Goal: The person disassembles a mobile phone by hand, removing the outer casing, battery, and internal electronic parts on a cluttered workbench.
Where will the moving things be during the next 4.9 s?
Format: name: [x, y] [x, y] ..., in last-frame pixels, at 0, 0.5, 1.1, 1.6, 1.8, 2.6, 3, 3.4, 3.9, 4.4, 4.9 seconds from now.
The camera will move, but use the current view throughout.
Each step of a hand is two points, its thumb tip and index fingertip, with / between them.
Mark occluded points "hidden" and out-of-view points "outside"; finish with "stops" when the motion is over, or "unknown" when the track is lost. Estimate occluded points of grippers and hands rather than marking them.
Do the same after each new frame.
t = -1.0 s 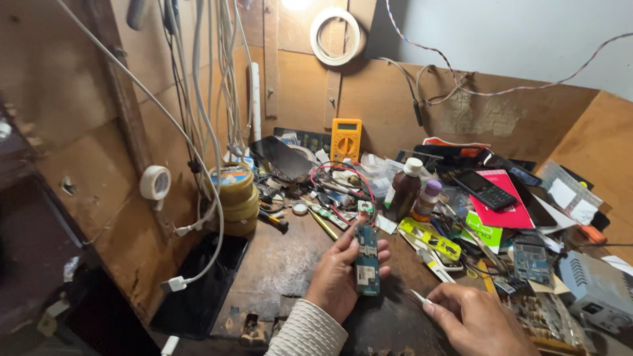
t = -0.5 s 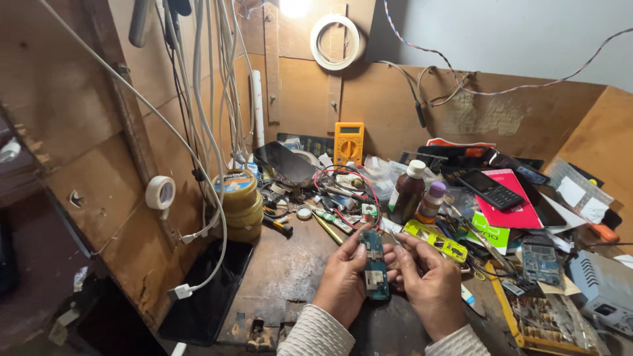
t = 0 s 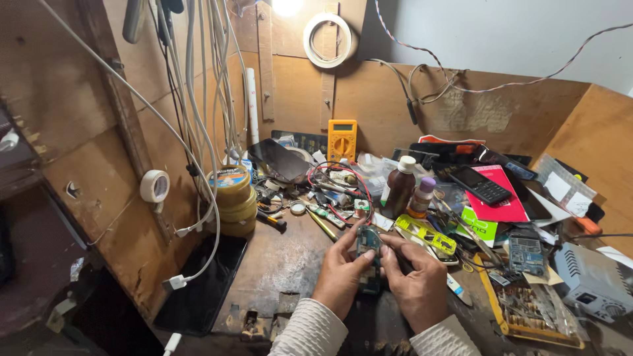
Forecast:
phone circuit board with small screen: [369, 259] [370, 262] [370, 264] [370, 266] [365, 263] [366, 259] [367, 260] [366, 256] [382, 239] [391, 248] [382, 245]
metal tweezers: [394, 244] [388, 248] [386, 249] [381, 249] [391, 247] [391, 250] [392, 251] [413, 243] [428, 238] [429, 242] [437, 239]
left hand: [375, 255]/[367, 219] [376, 259]/[372, 220] [376, 258]/[370, 222] [374, 261]/[371, 226] [370, 255]/[362, 223] [370, 255]/[361, 220] [373, 256]/[363, 221] [371, 243]/[364, 214] [391, 247]/[391, 211] [400, 259]/[396, 208] [372, 257]/[352, 210]
right hand: [385, 251]/[384, 238] [381, 254]/[381, 239] [382, 254]/[381, 239] [379, 256]/[377, 243] [388, 253]/[388, 238] [387, 255]/[385, 242] [391, 251]/[385, 244] [403, 240]/[401, 233] [419, 231]/[410, 239] [413, 238]/[410, 254] [420, 237]/[419, 246]

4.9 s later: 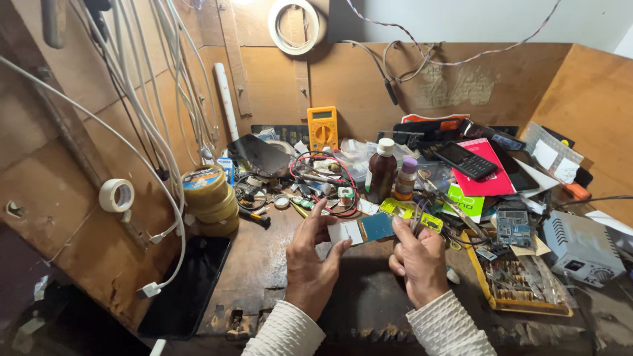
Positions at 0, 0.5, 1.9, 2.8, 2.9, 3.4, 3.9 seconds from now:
phone circuit board with small screen: [359, 231] [357, 232] [358, 237] [349, 238] [349, 239] [350, 241] [359, 240]
metal tweezers: [416, 220] [420, 220] [414, 223] [395, 217] [390, 222] [382, 226] [400, 237]
left hand: [347, 245]/[324, 199] [349, 250]/[335, 209] [348, 256]/[335, 222] [352, 256]/[327, 206] [352, 257]/[326, 209] [358, 258]/[339, 212] [370, 256]/[350, 210]
right hand: [398, 220]/[398, 229] [400, 220]/[398, 229] [394, 220]/[391, 230] [395, 218]/[389, 217] [389, 226]/[389, 214] [381, 230]/[382, 225] [433, 279]/[436, 271]

